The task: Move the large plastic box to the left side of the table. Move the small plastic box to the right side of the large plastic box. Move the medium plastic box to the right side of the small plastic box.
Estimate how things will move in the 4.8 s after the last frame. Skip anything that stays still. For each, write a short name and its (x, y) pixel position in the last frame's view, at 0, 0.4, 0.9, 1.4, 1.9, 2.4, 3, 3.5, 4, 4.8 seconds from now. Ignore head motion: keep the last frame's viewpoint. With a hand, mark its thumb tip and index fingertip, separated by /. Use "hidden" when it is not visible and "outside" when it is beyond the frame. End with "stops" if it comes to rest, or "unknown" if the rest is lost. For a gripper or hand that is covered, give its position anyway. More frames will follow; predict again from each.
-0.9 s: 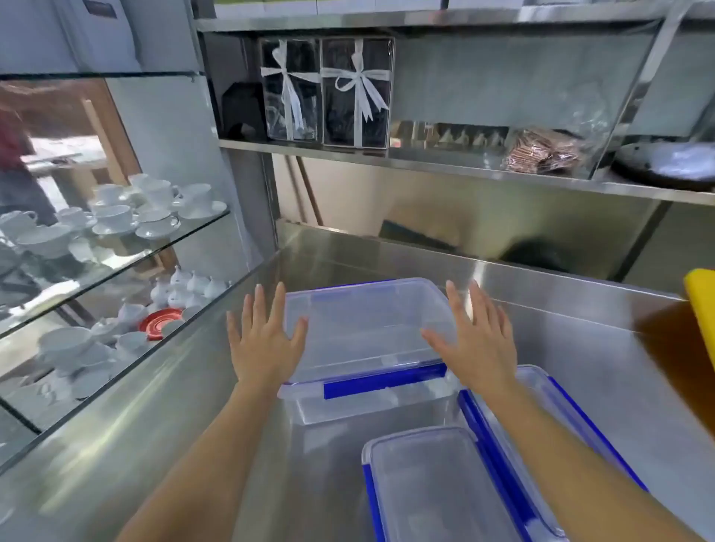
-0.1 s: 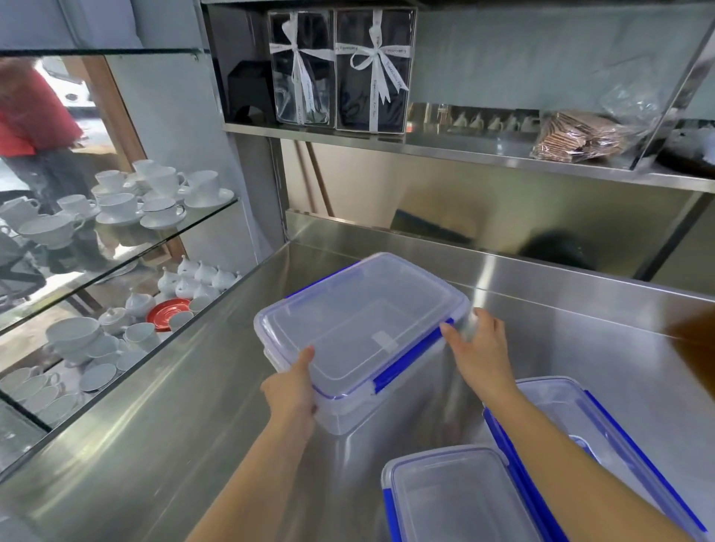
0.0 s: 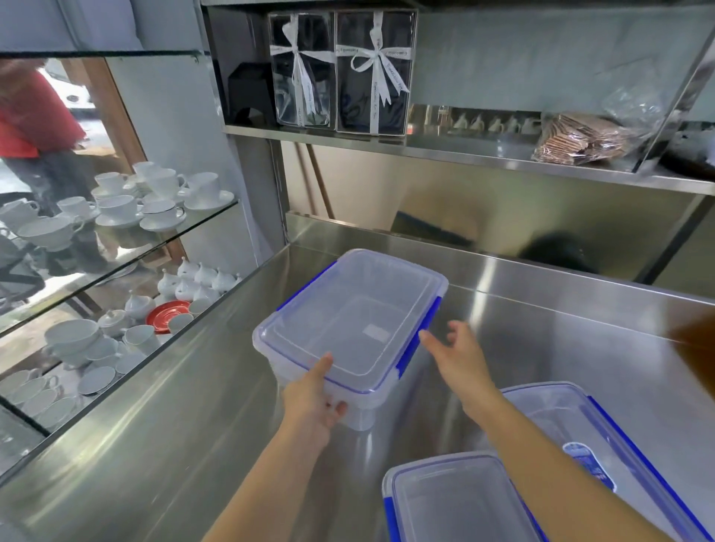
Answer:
large clear plastic box with blue clips: (352, 330) (344, 314) (348, 288) (340, 281) stops
small clear plastic box with blue label: (590, 467) (590, 467) (590, 467) (590, 467) (580, 482) (546, 406) (468, 324) (453, 294) stops
medium clear plastic box with blue clips: (458, 510) (458, 510) (458, 510) (458, 510) (458, 510) (458, 510) (458, 510) (458, 510) (458, 510) outside
left hand: (333, 355)/(328, 360) (301, 341)/(270, 346) (334, 309)/(274, 303) (395, 306)/(376, 292) (553, 458)/(523, 431) (545, 478)/(509, 391) (453, 353)/(433, 328) (450, 330)/(416, 292) (448, 389)/(430, 373) (427, 494)/(407, 510)
right hand: (421, 329)/(445, 319) (368, 345)/(383, 324) (361, 300)/(379, 285) (429, 329)/(438, 319) (581, 446)/(590, 439) (582, 515)/(575, 400) (478, 376)/(491, 323) (450, 330)/(475, 296) (461, 376)/(471, 361) (485, 458)/(491, 457)

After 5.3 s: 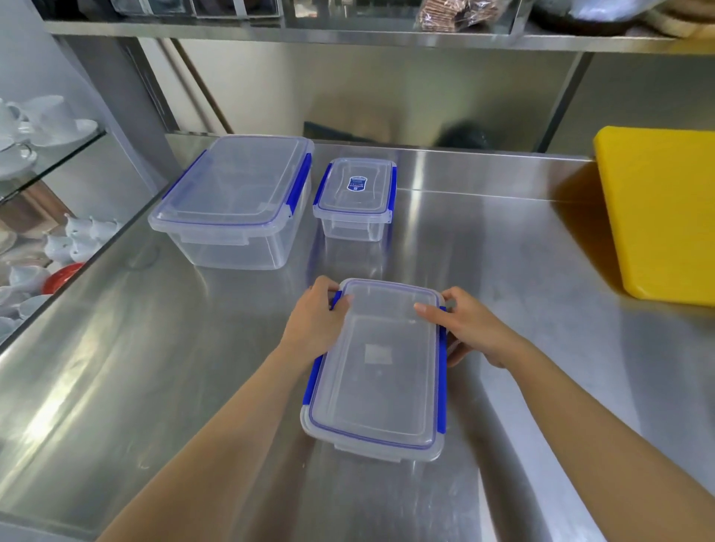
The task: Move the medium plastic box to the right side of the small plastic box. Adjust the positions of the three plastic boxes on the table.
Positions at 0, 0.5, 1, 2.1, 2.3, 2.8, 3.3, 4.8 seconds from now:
small clear plastic box with blue label: (356, 193) (356, 193) (356, 193) (356, 193) (356, 193) (356, 193) (355, 190) (403, 194)
medium clear plastic box with blue clips: (380, 367) (383, 359) (438, 270) (470, 217) (512, 220) (538, 221) (550, 221) (550, 221)
left hand: (349, 292)/(341, 292) (343, 380)/(342, 325) (410, 271)/(398, 273) (459, 204)/(445, 191) (504, 207)/(481, 198) (532, 202)/(517, 199) (341, 187)/(316, 179) (207, 162)/(187, 157)
right hand: (414, 304)/(427, 308) (420, 348)/(428, 371) (470, 269)/(478, 259) (498, 206)/(508, 199) (547, 208)/(554, 204) (579, 210)/(589, 210) (380, 181)/(392, 176) (307, 167)/(333, 162)

